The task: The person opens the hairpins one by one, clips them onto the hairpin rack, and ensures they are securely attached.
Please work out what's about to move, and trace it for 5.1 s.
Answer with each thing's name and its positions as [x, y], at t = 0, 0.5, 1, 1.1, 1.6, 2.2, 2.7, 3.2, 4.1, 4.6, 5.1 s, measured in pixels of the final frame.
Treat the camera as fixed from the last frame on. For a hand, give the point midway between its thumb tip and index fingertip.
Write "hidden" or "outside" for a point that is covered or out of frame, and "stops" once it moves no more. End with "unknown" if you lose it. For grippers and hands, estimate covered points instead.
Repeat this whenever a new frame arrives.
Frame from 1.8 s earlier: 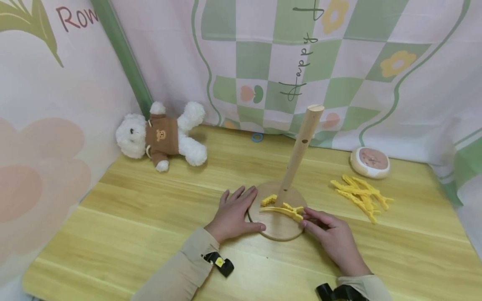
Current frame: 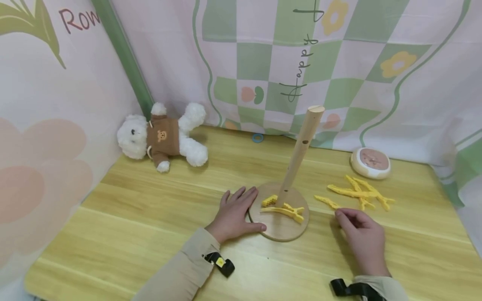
yellow branch-shaped hairpin: [331, 205] [327, 204] [327, 205] [327, 205] [327, 198] [311, 206] [304, 208] [300, 208] stops
right hand: [348, 211] [351, 209] [349, 215] [350, 215] [354, 210] [338, 218] [330, 220] [326, 217] [331, 216] stops

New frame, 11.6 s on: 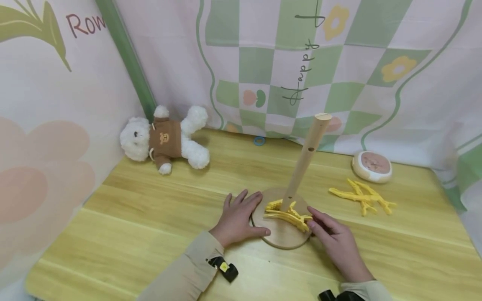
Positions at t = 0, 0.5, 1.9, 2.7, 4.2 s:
right hand: [317, 216] [318, 223] [321, 220] [318, 220] [345, 210]

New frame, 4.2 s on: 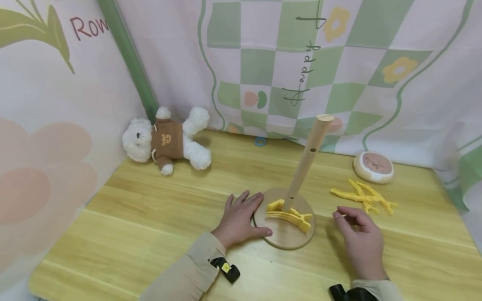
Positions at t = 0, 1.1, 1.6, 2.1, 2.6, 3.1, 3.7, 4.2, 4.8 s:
yellow branch-shaped hairpin: [354, 197] [354, 197] [351, 196] [345, 204] [332, 209] [323, 210] [310, 215] [306, 215] [301, 214]
right hand: [346, 211] [386, 196] [377, 203] [371, 211] [359, 219] [348, 224] [335, 228] [331, 225] [332, 225]

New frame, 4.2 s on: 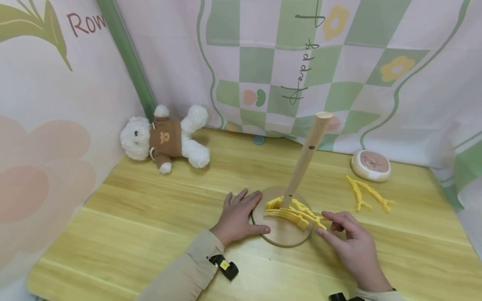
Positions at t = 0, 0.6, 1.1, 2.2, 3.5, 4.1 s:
yellow branch-shaped hairpin: [304, 212] [300, 212] [300, 212] [300, 211] [296, 210] [295, 210]

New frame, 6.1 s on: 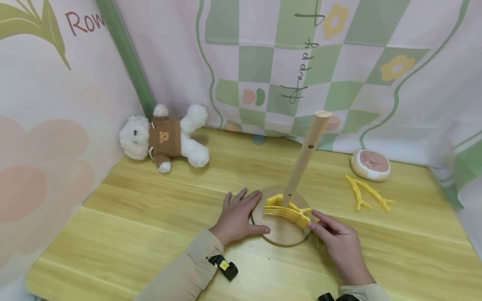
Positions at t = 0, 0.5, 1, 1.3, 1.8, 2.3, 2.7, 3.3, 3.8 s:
yellow branch-shaped hairpin: [357, 192] [357, 192] [357, 192] [357, 192] [357, 192] [356, 196] [343, 201] [325, 203] [317, 208]
right hand: [321, 216] [328, 215] [355, 207] [363, 206] [372, 204] [375, 206] [368, 210] [352, 217] [343, 221]

